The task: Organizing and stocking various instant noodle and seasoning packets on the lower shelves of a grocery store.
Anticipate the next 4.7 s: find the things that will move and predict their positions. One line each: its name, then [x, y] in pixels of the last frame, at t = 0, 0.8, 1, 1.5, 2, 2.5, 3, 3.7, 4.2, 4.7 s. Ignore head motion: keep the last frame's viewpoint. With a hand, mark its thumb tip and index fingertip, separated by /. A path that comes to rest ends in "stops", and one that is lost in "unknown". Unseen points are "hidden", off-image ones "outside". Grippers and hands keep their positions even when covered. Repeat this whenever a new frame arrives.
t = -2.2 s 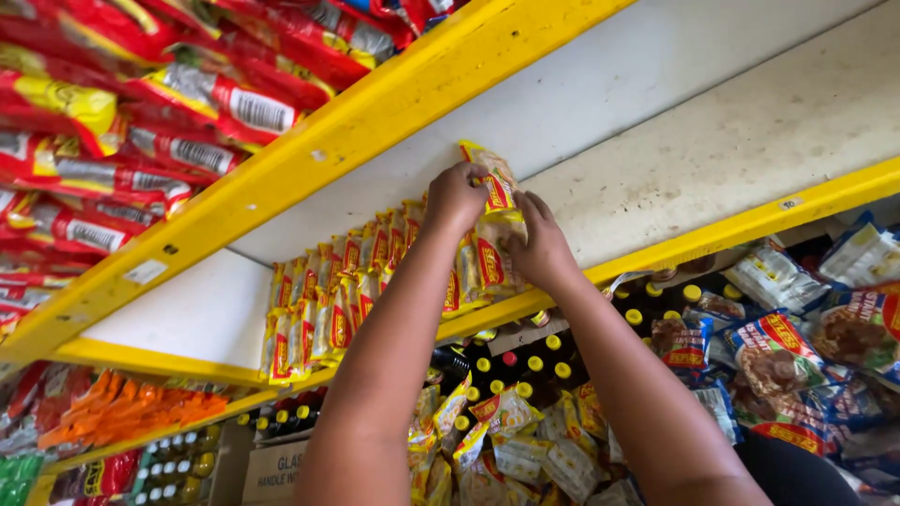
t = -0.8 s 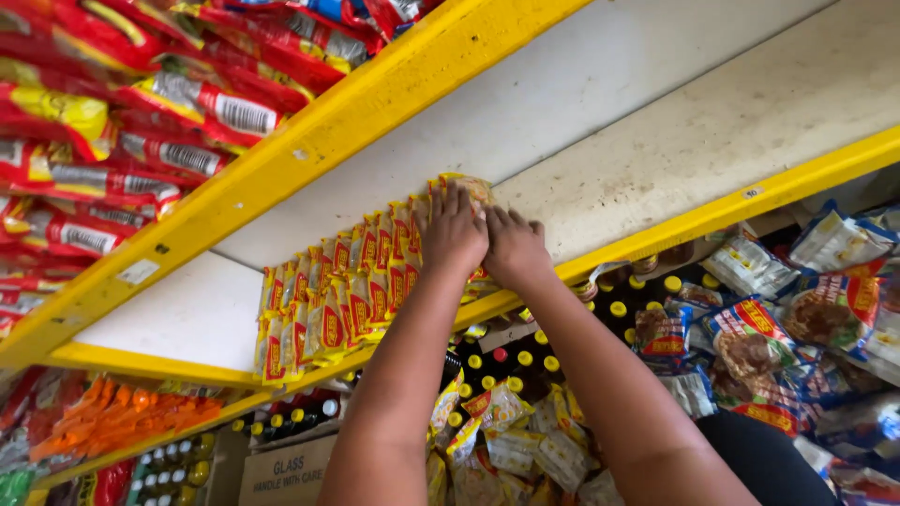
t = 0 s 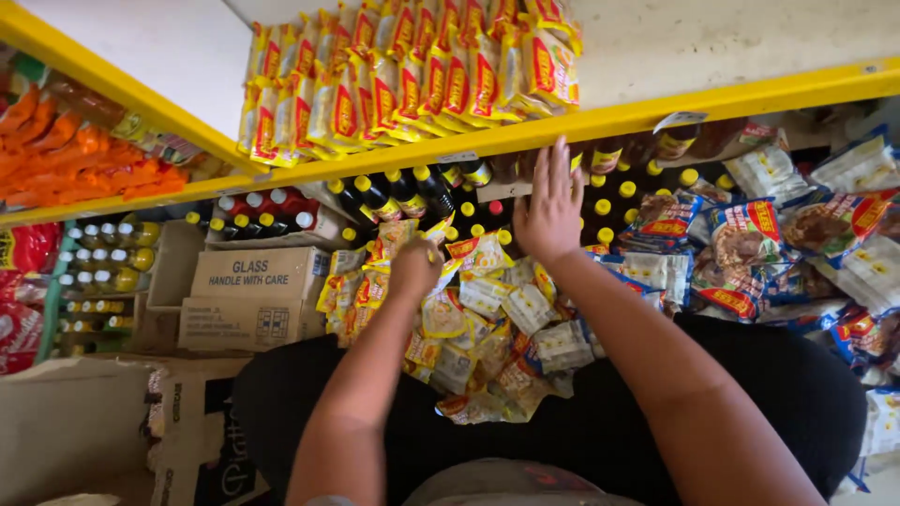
yellow instant noodle packet: hidden [479, 252] [478, 241] [461, 209] [483, 186] [566, 27] outside outside outside outside
left hand: [439, 257]/[435, 253] [454, 249]/[467, 246] [442, 224]/[444, 202] [419, 210]/[423, 215] [483, 216]/[461, 170] [550, 37]/[542, 25] outside [612, 10]/outside [486, 111]/[480, 87] [409, 282]/[405, 291]
right hand: [517, 200]/[545, 147] [462, 297]/[479, 244] [472, 260]/[484, 231] [479, 250]/[475, 215] [496, 204]/[495, 178] [620, 53]/[644, 17] [620, 36]/outside [608, 30]/outside [622, 51]/[641, 5] [551, 144]/[566, 91]

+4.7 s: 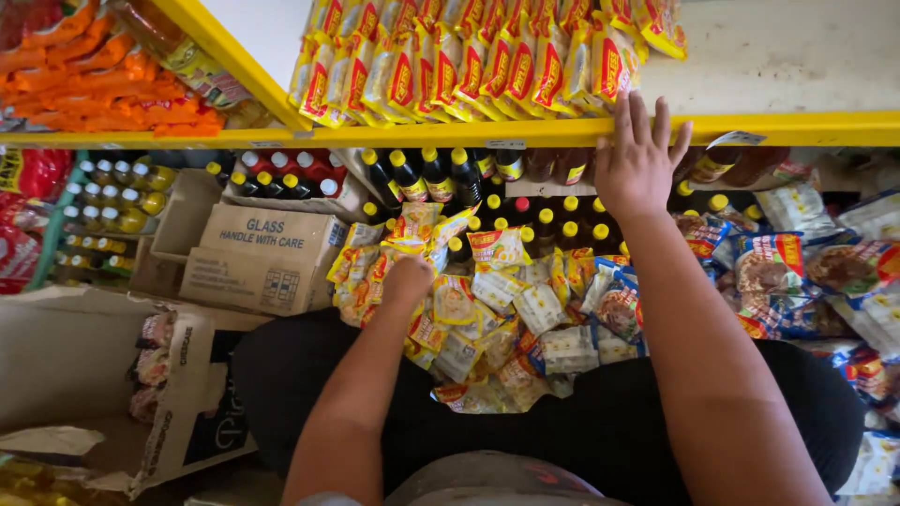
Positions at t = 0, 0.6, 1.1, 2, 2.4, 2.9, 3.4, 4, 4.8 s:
yellow instant noodle packet: [454, 301] [454, 301] [485, 228] [662, 63] [708, 47] [695, 60] [720, 83] [713, 76] [700, 64]
left hand: [425, 261]/[419, 270] [444, 299]/[439, 294] [495, 272]/[501, 234] [635, 85]/[658, 35] [679, 42]/[694, 0] [679, 58]/[684, 29] [718, 43]/[726, 17] [694, 57]/[707, 21] [568, 302]/[575, 282]
right hand: [602, 143]/[627, 94] [537, 250]/[547, 214] [481, 267]/[494, 213] [674, 113]/[717, 65] [731, 88]/[781, 45] [700, 127]/[709, 86] [694, 132]/[714, 91] [692, 130]/[716, 95] [663, 152]/[721, 93]

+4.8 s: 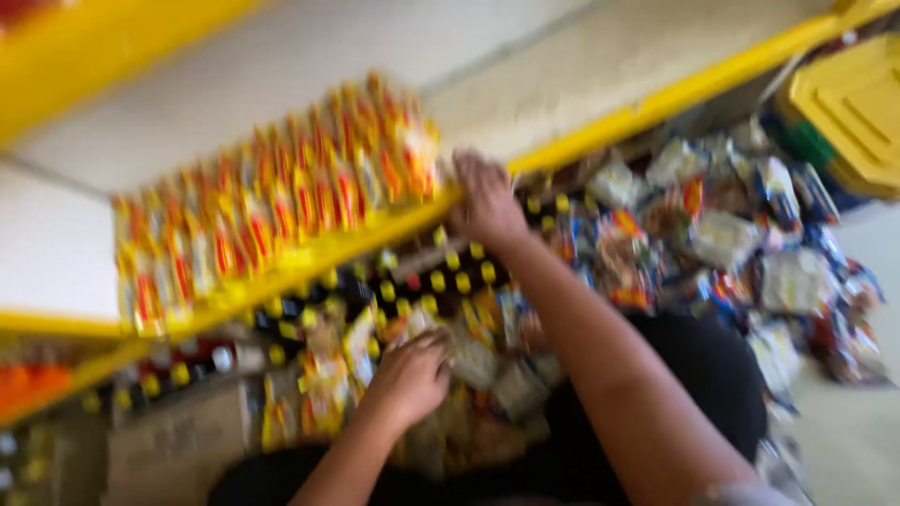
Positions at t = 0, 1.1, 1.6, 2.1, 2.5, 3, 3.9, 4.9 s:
left hand: [448, 364]/[448, 342] [575, 466]/[571, 464] [595, 463]/[594, 457] [564, 424]/[565, 429] [510, 426]/[511, 427] [524, 452]/[527, 444] [552, 428]/[552, 421] [486, 298]/[470, 288]
right hand: [455, 207]/[460, 153] [554, 282]/[548, 237] [587, 269]/[568, 231] [565, 264]/[550, 235] [561, 271]/[537, 237] [555, 285]/[531, 251] [547, 291]/[529, 256] [509, 256]/[498, 244]

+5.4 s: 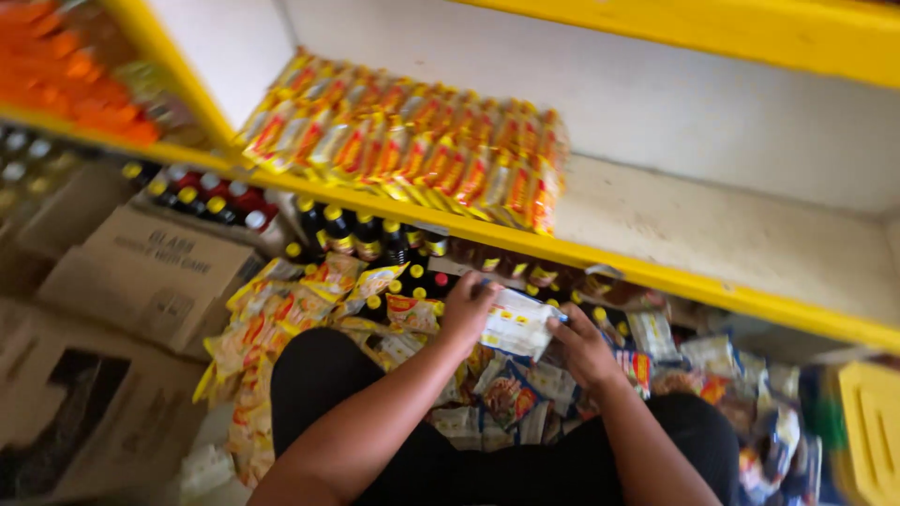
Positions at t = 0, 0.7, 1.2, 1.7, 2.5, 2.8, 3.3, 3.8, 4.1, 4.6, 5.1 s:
blue instant noodle packet: [517, 325] [509, 310] [507, 310] [515, 302] [539, 299] [540, 282] [533, 304] [532, 314] [558, 296] [596, 153] [575, 141]
left hand: [495, 284]/[493, 289] [468, 266]/[473, 276] [462, 266]/[467, 277] [470, 264]/[468, 272] [511, 316]/[504, 303] [510, 302]/[504, 298] [512, 299]/[486, 255] [531, 334]/[520, 308] [545, 311]/[536, 290] [590, 140]/[595, 132] [576, 154]/[565, 133]
right hand: [550, 322]/[549, 319] [545, 325]/[540, 321] [550, 321]/[541, 321] [564, 308]/[563, 311] [585, 299]/[584, 297] [575, 301]/[575, 295] [543, 321]/[551, 306] [541, 308]/[546, 302] [579, 282]/[581, 271] [586, 282]/[587, 274] [579, 315]/[579, 308]

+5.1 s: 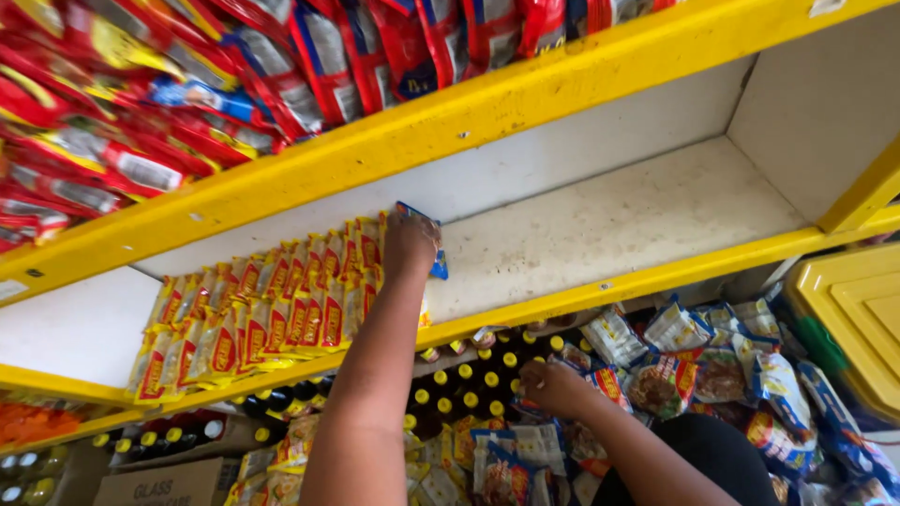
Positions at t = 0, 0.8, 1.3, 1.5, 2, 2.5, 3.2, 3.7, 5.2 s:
blue instant noodle packet: hidden [535, 474] [521, 478] [496, 478] [464, 468] [478, 362] [444, 306] [447, 299] [439, 306]
left hand: [437, 246]/[418, 236] [535, 480]/[525, 483] [500, 456]/[517, 466] [489, 448]/[504, 447] [467, 453]/[463, 421] [471, 324]/[465, 314] [432, 268]/[409, 247] [447, 301]/[442, 269] [477, 451]/[465, 442]
right hand: [523, 390]/[524, 380] [558, 446]/[560, 436] [532, 477]/[526, 466] outside [507, 441]/[516, 421] [485, 364]/[486, 331] [475, 374]/[461, 330] [475, 382]/[460, 336] [500, 457]/[501, 414]

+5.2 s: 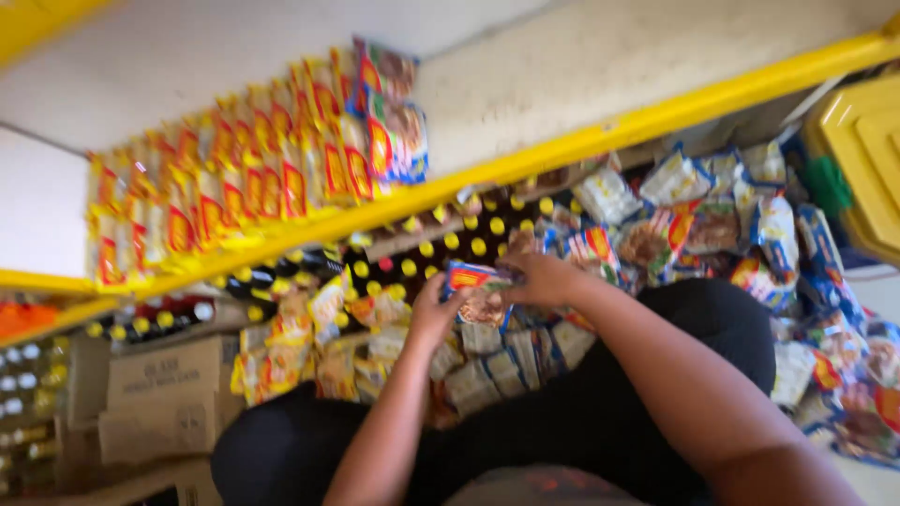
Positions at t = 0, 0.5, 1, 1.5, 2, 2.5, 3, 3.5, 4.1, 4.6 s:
blue instant noodle packet: [480, 294] [474, 232] [493, 224] [478, 117] [433, 72] [418, 66] [408, 53] [420, 71] stops
blue instant noodle packet: hidden hidden hidden hidden hidden hidden hidden [584, 268] [546, 256] [462, 190]
left hand: [477, 295]/[465, 289] [425, 244]/[427, 248] [460, 213]/[443, 195] [453, 112]/[463, 82] [415, 33]/[394, 32] [435, 92]/[435, 59] [446, 78]/[444, 49] [576, 278]/[574, 263] [547, 276]/[529, 244] [452, 206]/[422, 198]
right hand: [499, 298]/[500, 260] [513, 212]/[513, 220] [527, 193]/[523, 199] [520, 192]/[530, 144] [503, 215]/[497, 174] [505, 219]/[493, 173] [580, 178]/[580, 168] [593, 252]/[618, 214] [554, 265]/[543, 248] [508, 226]/[504, 193]

